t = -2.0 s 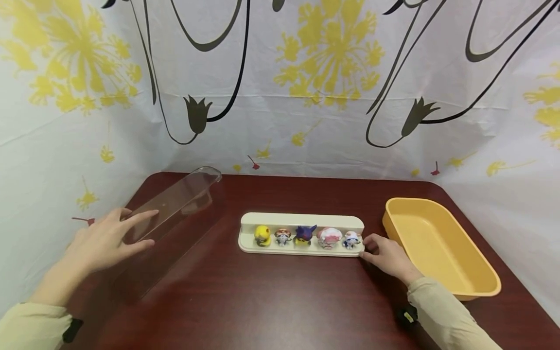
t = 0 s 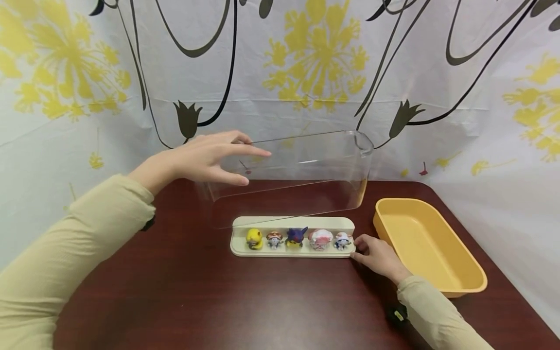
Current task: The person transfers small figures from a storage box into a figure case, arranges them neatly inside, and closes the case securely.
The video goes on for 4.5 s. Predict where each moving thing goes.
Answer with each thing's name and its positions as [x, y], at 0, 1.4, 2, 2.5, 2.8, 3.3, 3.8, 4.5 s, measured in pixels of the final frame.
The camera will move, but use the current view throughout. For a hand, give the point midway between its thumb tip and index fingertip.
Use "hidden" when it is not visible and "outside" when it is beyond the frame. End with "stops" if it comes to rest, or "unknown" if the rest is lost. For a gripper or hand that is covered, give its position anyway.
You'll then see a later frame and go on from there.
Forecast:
clear plastic case cover: [287, 177] [300, 201] [301, 207] [300, 209] [300, 210] [299, 215] [298, 219] [297, 220]
left hand: [263, 170] [287, 194] [289, 200] [288, 202] [287, 204] [286, 210] [285, 214] [283, 216]

